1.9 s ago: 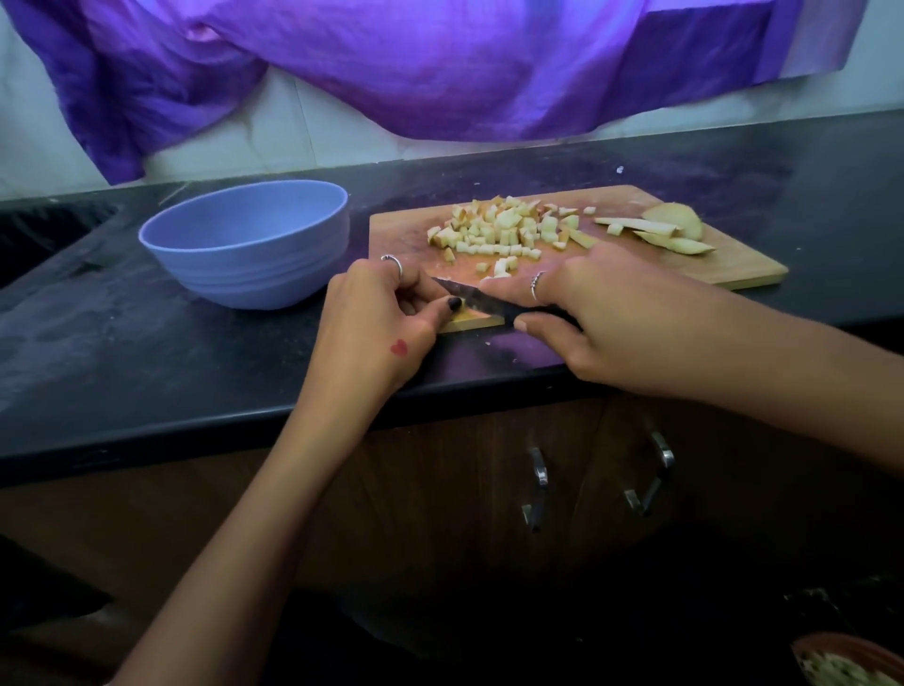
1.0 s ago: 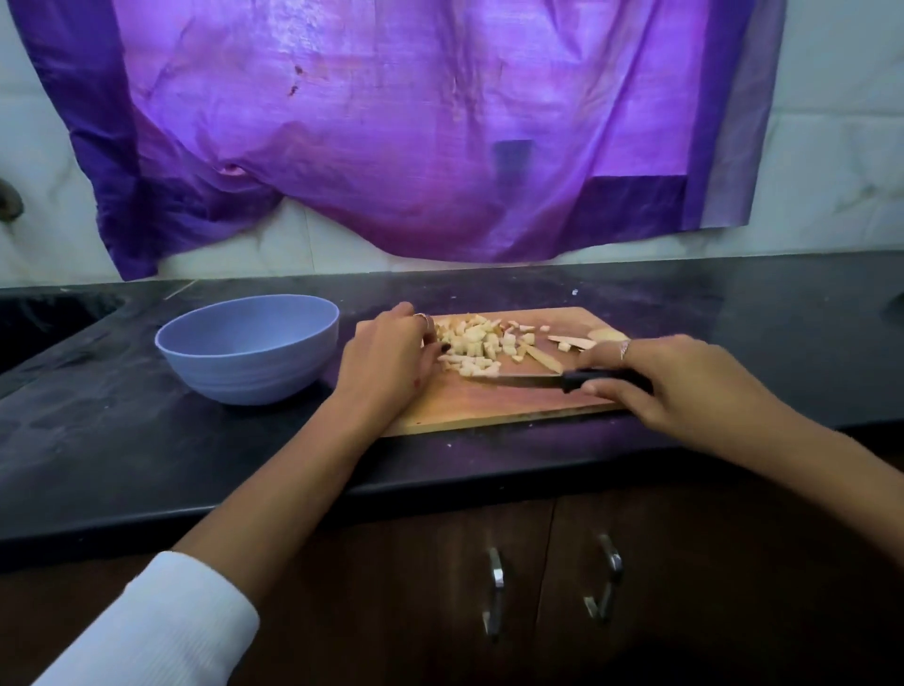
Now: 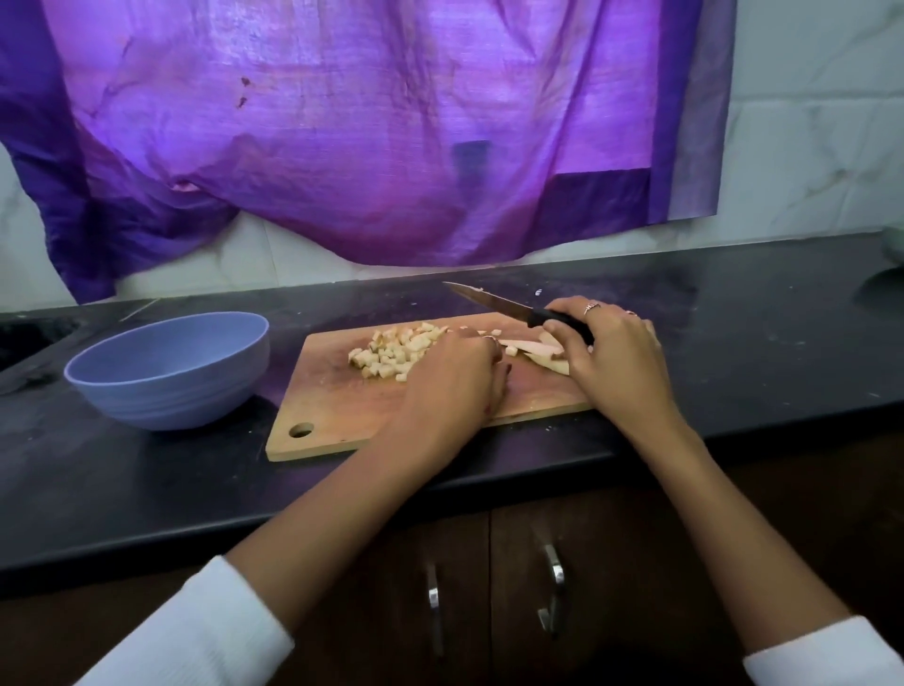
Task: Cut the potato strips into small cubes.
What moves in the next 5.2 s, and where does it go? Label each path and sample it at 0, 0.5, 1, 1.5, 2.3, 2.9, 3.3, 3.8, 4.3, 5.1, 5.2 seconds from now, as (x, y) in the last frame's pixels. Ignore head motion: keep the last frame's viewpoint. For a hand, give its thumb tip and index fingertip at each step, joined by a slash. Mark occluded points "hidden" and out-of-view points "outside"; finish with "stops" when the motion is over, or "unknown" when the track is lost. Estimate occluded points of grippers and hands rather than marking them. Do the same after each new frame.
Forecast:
black-handled paring knife: (525, 314) (538, 307) (475, 365) (431, 385) (440, 386) (400, 392) (403, 394) (428, 399) (389, 402) (396, 412) (414, 414)
left hand: (503, 355)/(495, 359) (498, 361)/(515, 362) (345, 417)/(355, 386) (368, 406)/(366, 403) (367, 399)/(368, 405) stops
right hand: (552, 321)/(547, 309) (564, 317)/(561, 301) (496, 365)/(479, 345) (446, 388)/(421, 369) (448, 388)/(427, 373) (407, 388)/(374, 374) (412, 389)/(374, 368) (437, 393)/(400, 374) (395, 391)/(362, 371) (400, 403)/(365, 378) (418, 406)/(378, 380)

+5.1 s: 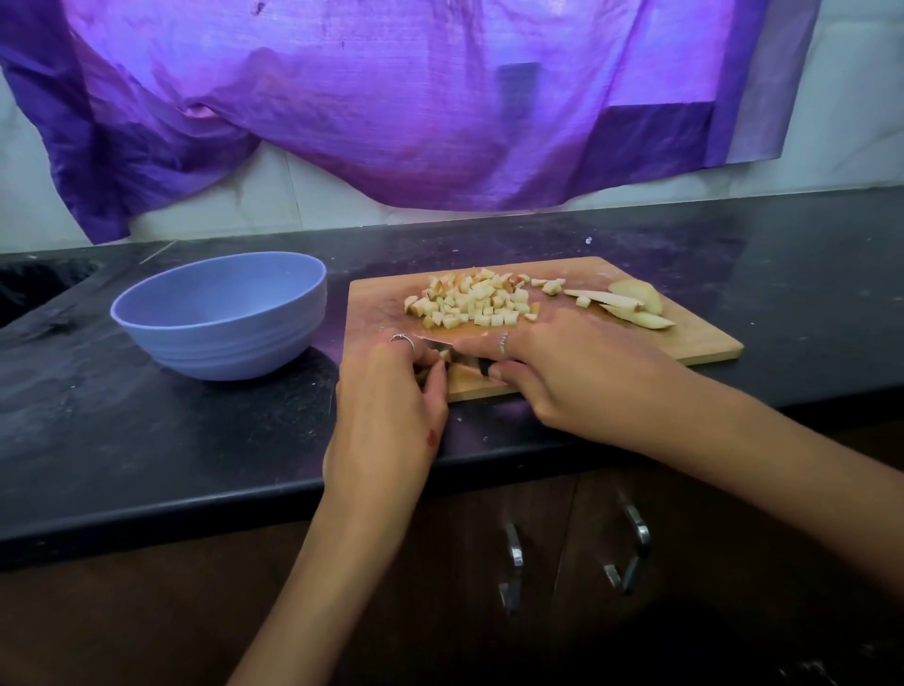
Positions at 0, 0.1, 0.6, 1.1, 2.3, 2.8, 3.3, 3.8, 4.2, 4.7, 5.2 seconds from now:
black-handled paring knife: (480, 365) (504, 367) (479, 361) (493, 378) (470, 376) (475, 370) (457, 374) (475, 381) (468, 378) (458, 358) (560, 334)
thin potato strip: (445, 356) (444, 356) (441, 359) (438, 362) (436, 365) (434, 366) (431, 366) (432, 364) (432, 363) (432, 361) (421, 300)
left hand: (444, 350)/(444, 351) (444, 350)/(447, 355) (430, 360)/(433, 367) (429, 357)/(429, 361) (428, 360)/(431, 364) (428, 358)/(426, 352) (423, 360)/(421, 370) (418, 365)/(424, 370) (418, 361)/(421, 367) (427, 359)/(422, 366) (437, 298)/(441, 295)
right hand: (487, 355)/(443, 327) (510, 359)/(461, 329) (489, 353)/(447, 321) (502, 369)/(455, 343) (475, 380)/(427, 340) (482, 370)/(445, 327) (460, 370)/(433, 343) (476, 385)/(451, 345) (470, 390)/(433, 343) (492, 370)/(443, 324) (580, 328)/(562, 331)

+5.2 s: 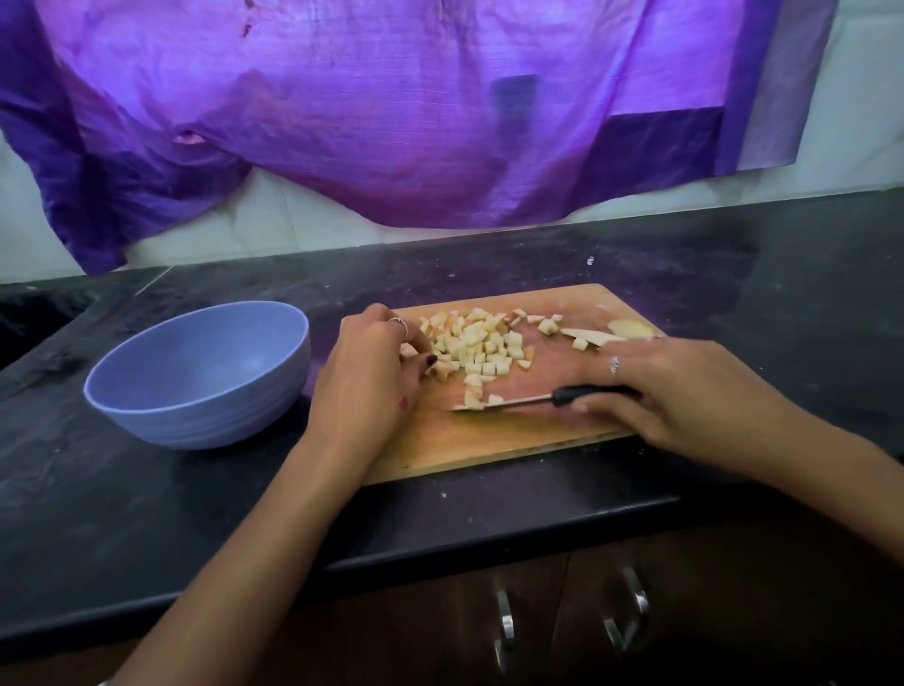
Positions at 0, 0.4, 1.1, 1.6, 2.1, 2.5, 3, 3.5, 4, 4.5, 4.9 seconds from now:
black-handled paring knife: (551, 397) (542, 357) (665, 293) (665, 301) (668, 303) (568, 328) (528, 410) (467, 389) (470, 385) (468, 384) (457, 386)
thick potato slice: (592, 337) (599, 339) (611, 342) (622, 340) (496, 359) (441, 417) stops
left hand: (425, 349)/(430, 343) (415, 322)/(410, 314) (574, 339)/(602, 332) (579, 335)/(610, 337) (477, 336)/(501, 350) (429, 384)/(402, 365) (452, 405)/(408, 366) (447, 426)/(419, 415) (446, 436)/(417, 424) (444, 436)/(417, 427) (451, 413)/(422, 395)
right hand: (571, 397)/(554, 391) (559, 347)/(541, 339) (691, 308)/(681, 292) (692, 315)/(681, 301) (690, 322)/(685, 313) (588, 342)/(580, 325) (538, 418)/(577, 431) (465, 392)/(431, 377) (470, 382)/(431, 370) (471, 377)/(432, 367) (456, 382)/(425, 378)

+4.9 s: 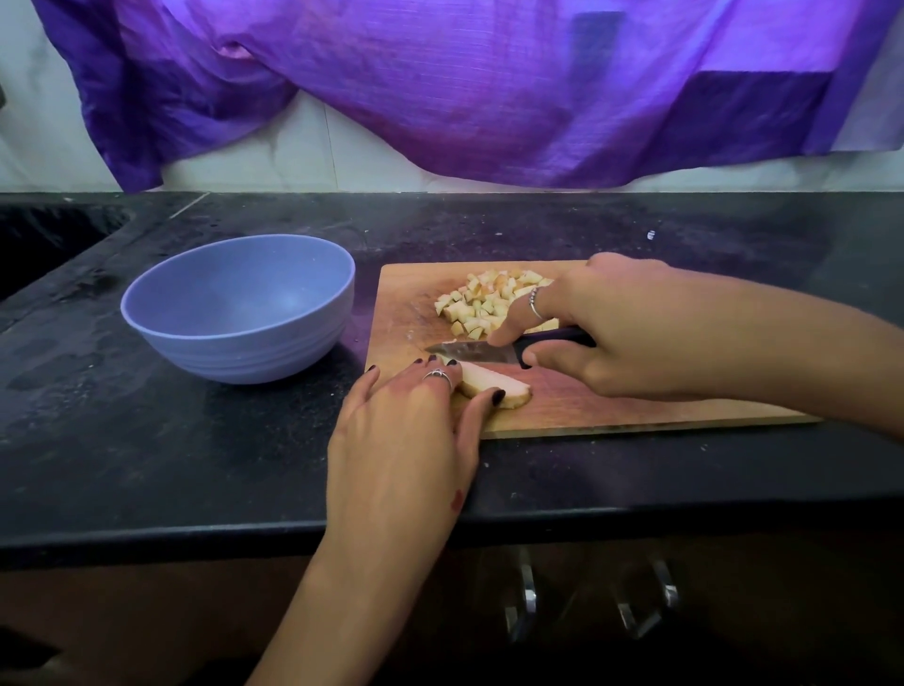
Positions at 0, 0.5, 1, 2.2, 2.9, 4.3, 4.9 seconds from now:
black-handled paring knife: (514, 352) (645, 396) (523, 386) (536, 387) (511, 400) (700, 392) (733, 379)
thick potato slice: (490, 383) (483, 380) (485, 379) (483, 389) (470, 383) hidden hidden
slender potato stick: hidden hidden hidden (489, 349) (489, 349) (503, 366) (472, 348)
thick potato strip: hidden hidden hidden hidden hidden (505, 378) (472, 362)
short potato strip: hidden hidden hidden hidden hidden (488, 403) (606, 372)
left hand: (504, 380)/(470, 357) (500, 373)/(459, 359) (497, 379)/(459, 363) (488, 386)/(457, 320) (493, 395)/(455, 338) (472, 402)/(479, 381) (604, 362)/(596, 357)
right hand: (514, 347)/(479, 339) (643, 398)/(590, 384) (555, 386)/(495, 337) (542, 383)/(491, 351) (516, 402)/(475, 349) (735, 406)/(688, 368) (744, 376)/(734, 372)

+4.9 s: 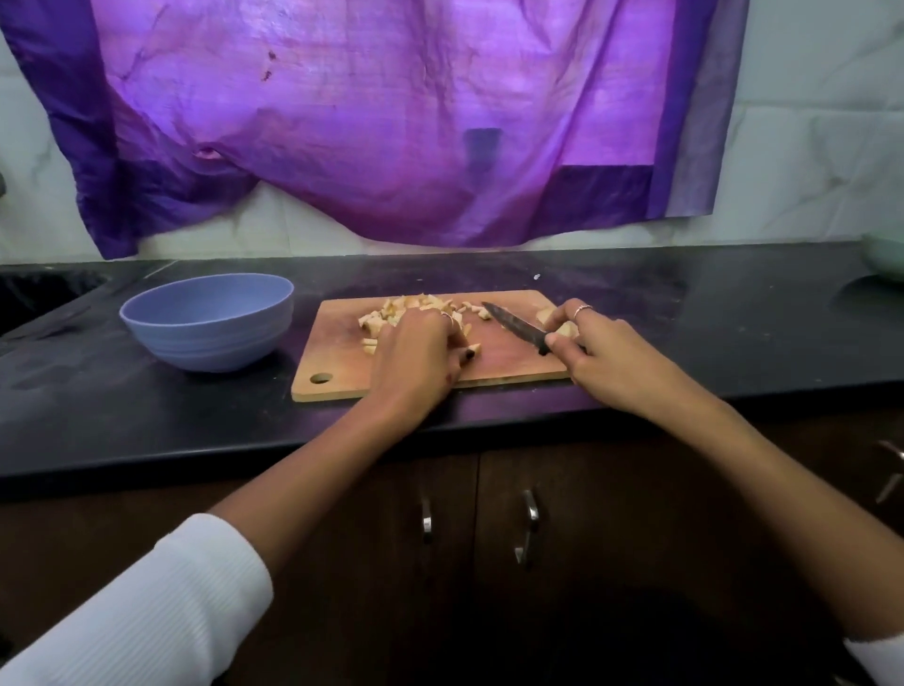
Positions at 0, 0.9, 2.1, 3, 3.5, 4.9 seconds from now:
black-handled paring knife: (540, 339) (532, 349) (531, 346) (519, 357) (527, 362) (509, 347)
thick potato strip: (371, 349) (371, 349) (371, 349) (371, 349) (371, 349) (413, 351)
left hand: (469, 342)/(466, 341) (478, 344)/(474, 353) (480, 341)/(470, 358) (472, 348)/(472, 356) (475, 347)/(471, 356) (396, 348)/(397, 342)
right hand: (543, 335)/(542, 336) (529, 341)/(548, 360) (532, 339)/(551, 359) (518, 348)/(542, 371) (526, 346)/(548, 368) (511, 339)/(529, 374)

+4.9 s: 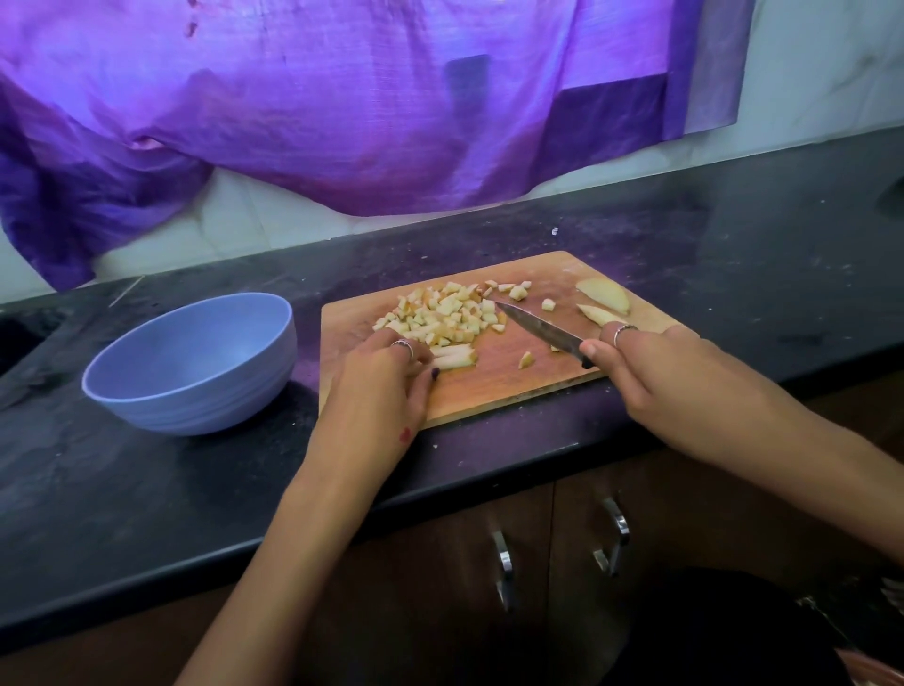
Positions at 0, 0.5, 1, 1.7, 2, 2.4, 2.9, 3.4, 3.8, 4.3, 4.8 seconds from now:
black-handled paring knife: (576, 347) (582, 352) (563, 357) (564, 360) (545, 355) (578, 347) (554, 359) (560, 363) (573, 365) (549, 367) (557, 375)
thick potato strip: (452, 362) (492, 366) (506, 360) (509, 357) (507, 358) (518, 351) (501, 361) (500, 361) (498, 362) (506, 363) (501, 370)
left hand: (431, 362)/(430, 352) (476, 369)/(484, 350) (499, 360)/(503, 354) (500, 357)/(506, 355) (503, 355)/(507, 349) (513, 348)/(512, 343) (486, 363)/(486, 356) (487, 360)/(482, 364) (489, 358)/(485, 360) (499, 354)/(496, 357) (491, 358)/(493, 360)
right hand: (581, 338)/(604, 375) (583, 340)/(606, 359) (561, 344)/(606, 378) (561, 346)/(605, 373) (543, 344)/(590, 373) (577, 334)/(632, 365) (549, 351)/(593, 381) (556, 354)/(605, 383) (570, 353)/(623, 382) (543, 357)/(591, 389) (556, 358)/(609, 395)

